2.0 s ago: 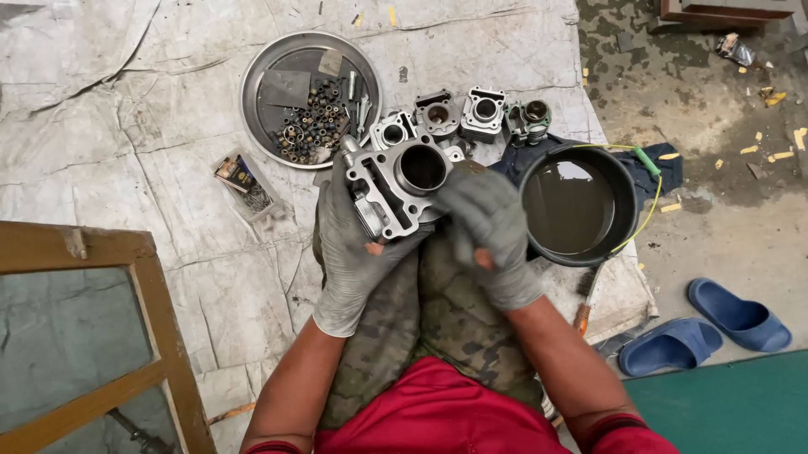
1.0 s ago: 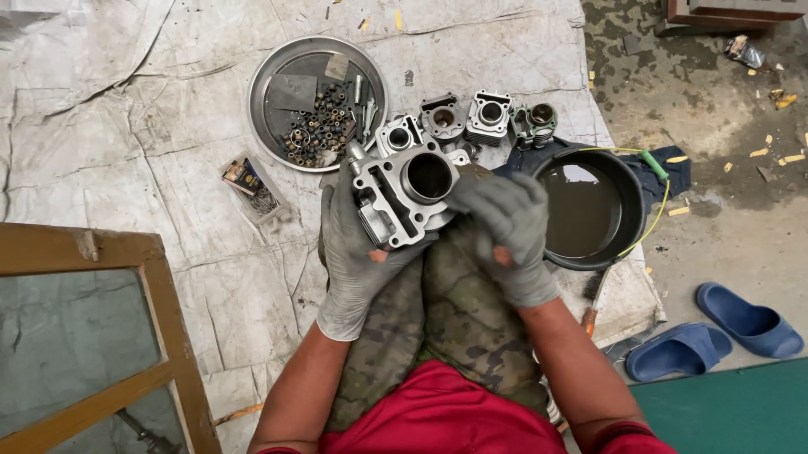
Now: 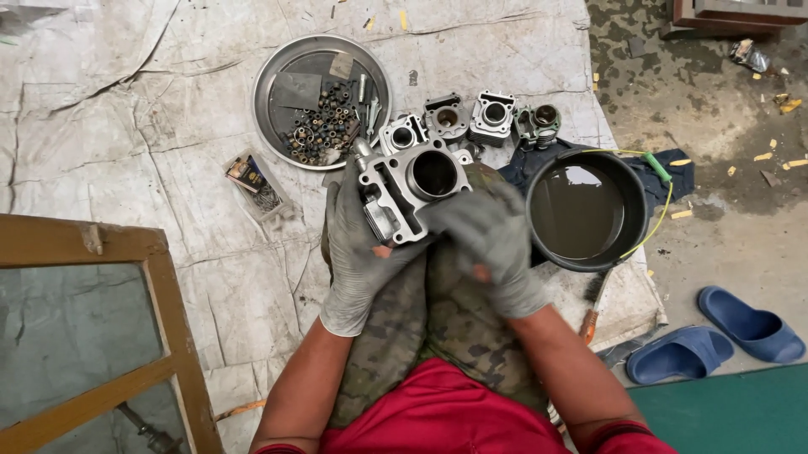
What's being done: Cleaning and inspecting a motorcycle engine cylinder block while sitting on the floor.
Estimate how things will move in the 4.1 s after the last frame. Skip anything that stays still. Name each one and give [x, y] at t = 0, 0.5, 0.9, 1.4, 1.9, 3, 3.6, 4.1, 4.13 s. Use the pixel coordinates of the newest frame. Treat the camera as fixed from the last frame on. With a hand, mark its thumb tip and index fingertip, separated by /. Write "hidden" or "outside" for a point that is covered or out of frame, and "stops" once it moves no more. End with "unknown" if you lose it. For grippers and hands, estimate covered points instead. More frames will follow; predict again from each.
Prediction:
small gray sandpaper piece: hidden [451, 202] [444, 223] [412, 220] [434, 215] [458, 221] [439, 222] [460, 197] [462, 195]
left hand: [439, 227]/[351, 161] [439, 229]/[347, 157] [437, 222]/[352, 157] [435, 215]/[350, 158] [440, 213]/[353, 157] [440, 225]/[351, 153] [412, 223]/[349, 152] [443, 224]/[349, 156] [444, 222]/[348, 156]
right hand: [451, 258]/[426, 210] [479, 247]/[451, 196] [465, 224]/[451, 208] [440, 243]/[422, 205] [447, 251]/[429, 211] [465, 237]/[460, 220] [462, 270]/[440, 216] [464, 246]/[439, 200] [472, 248]/[446, 196]

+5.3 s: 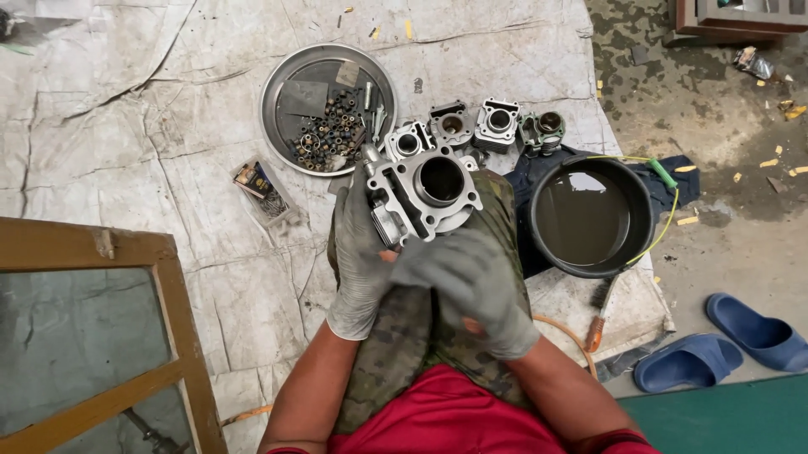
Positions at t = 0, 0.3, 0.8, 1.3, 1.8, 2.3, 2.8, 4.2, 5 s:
small gray sandpaper piece: [412, 262] [435, 218] [415, 239] [427, 230] [436, 250] [462, 206] [424, 227] [418, 240] [447, 211]
left hand: [421, 239]/[358, 171] [441, 226]/[360, 166] [411, 227]/[358, 168] [436, 230]/[356, 168] [426, 225]/[355, 166] [444, 235]/[357, 169] [439, 222]/[359, 165] [421, 233]/[358, 167] [440, 239]/[354, 168]
right hand: [452, 305]/[416, 258] [443, 238]/[432, 216] [455, 285]/[416, 240] [467, 290]/[427, 233] [485, 309]/[447, 251] [485, 233]/[466, 201] [448, 250]/[426, 228] [430, 265]/[415, 243] [470, 235]/[463, 221]

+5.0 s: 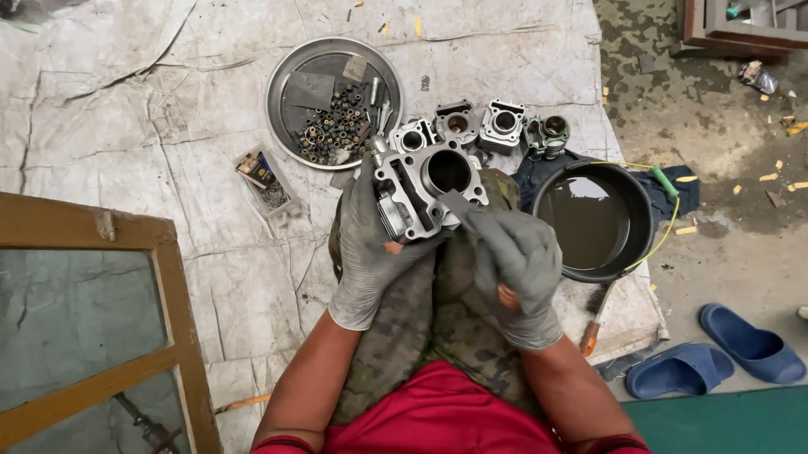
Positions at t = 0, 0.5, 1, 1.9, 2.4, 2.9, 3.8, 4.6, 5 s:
small gray sandpaper piece: [457, 207] [404, 193] [412, 221] [419, 219] [416, 213] [426, 231] [423, 224] [403, 193] [399, 183]
left hand: [447, 235]/[367, 160] [434, 240]/[368, 169] [428, 230]/[366, 164] [437, 231]/[366, 162] [437, 235]/[366, 163] [427, 228]/[367, 161] [432, 234]/[368, 166] [435, 242]/[366, 165] [415, 232]/[371, 171]
right hand: [478, 232]/[473, 217] [399, 256]/[407, 199] [402, 287]/[412, 225] [436, 257]/[425, 229] [409, 285]/[416, 218] [416, 307]/[423, 233] [401, 294]/[420, 220] [389, 258]/[400, 189] [381, 252]/[391, 178]

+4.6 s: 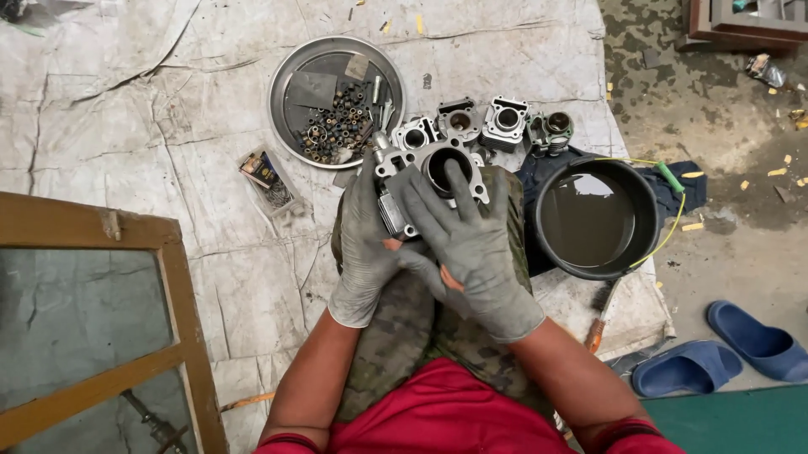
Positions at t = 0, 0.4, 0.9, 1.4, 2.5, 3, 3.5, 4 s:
small gray sandpaper piece: [404, 188] [399, 177] [404, 184] [413, 202] [397, 197] [413, 215] [414, 199] [397, 172]
left hand: [436, 236]/[366, 160] [416, 227]/[372, 166] [438, 234]/[371, 159] [432, 233]/[367, 156] [408, 248]/[378, 165] [421, 220]/[368, 163] [429, 224]/[368, 158] [432, 251]/[368, 160]
right hand: [390, 253]/[401, 183] [383, 246]/[391, 172] [385, 251]/[401, 185] [396, 271]/[410, 205] [383, 260]/[397, 196] [398, 285]/[411, 218] [402, 274]/[414, 210] [380, 265]/[393, 176]

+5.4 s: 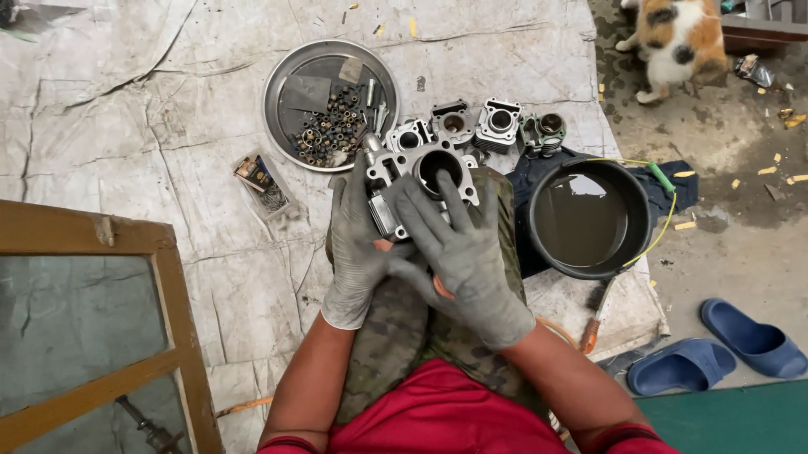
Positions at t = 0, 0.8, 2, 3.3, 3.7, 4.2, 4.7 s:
small gray sandpaper piece: [399, 195] [390, 186] [386, 176] [392, 187] [394, 197] [375, 166] [397, 199]
left hand: [423, 245]/[358, 163] [419, 229]/[358, 162] [407, 215]/[357, 163] [402, 216]/[358, 166] [395, 253]/[356, 164] [399, 207]/[363, 165] [410, 260]/[358, 166]
right hand: [385, 263]/[396, 195] [375, 257]/[389, 183] [369, 248]/[380, 174] [375, 251]/[384, 180] [374, 262]/[390, 187] [355, 237]/[370, 162] [374, 267]/[395, 190]

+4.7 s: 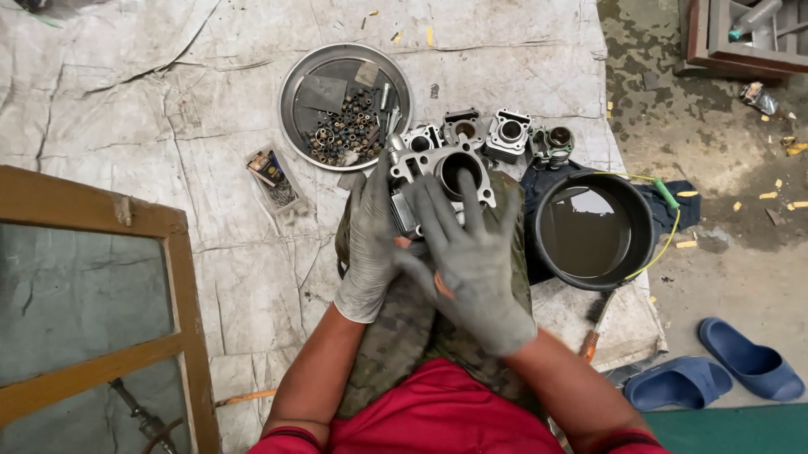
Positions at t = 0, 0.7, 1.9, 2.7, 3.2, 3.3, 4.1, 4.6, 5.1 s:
small gray sandpaper piece: [418, 194] [425, 203] [410, 204] [429, 221] [416, 192] [415, 188] [430, 182] [439, 179] [413, 163]
left hand: [427, 253]/[382, 161] [430, 236]/[383, 160] [434, 226]/[383, 156] [433, 226]/[384, 157] [431, 215]/[379, 154] [431, 215]/[381, 156] [449, 234]/[382, 153] [447, 228]/[383, 144] [443, 231]/[382, 152]
right hand: [391, 259]/[417, 185] [400, 273]/[425, 205] [390, 272]/[411, 207] [406, 290]/[425, 225] [416, 248]/[419, 205] [415, 239]/[421, 195] [443, 179]/[440, 162] [447, 188]/[446, 173] [426, 182]/[417, 158]

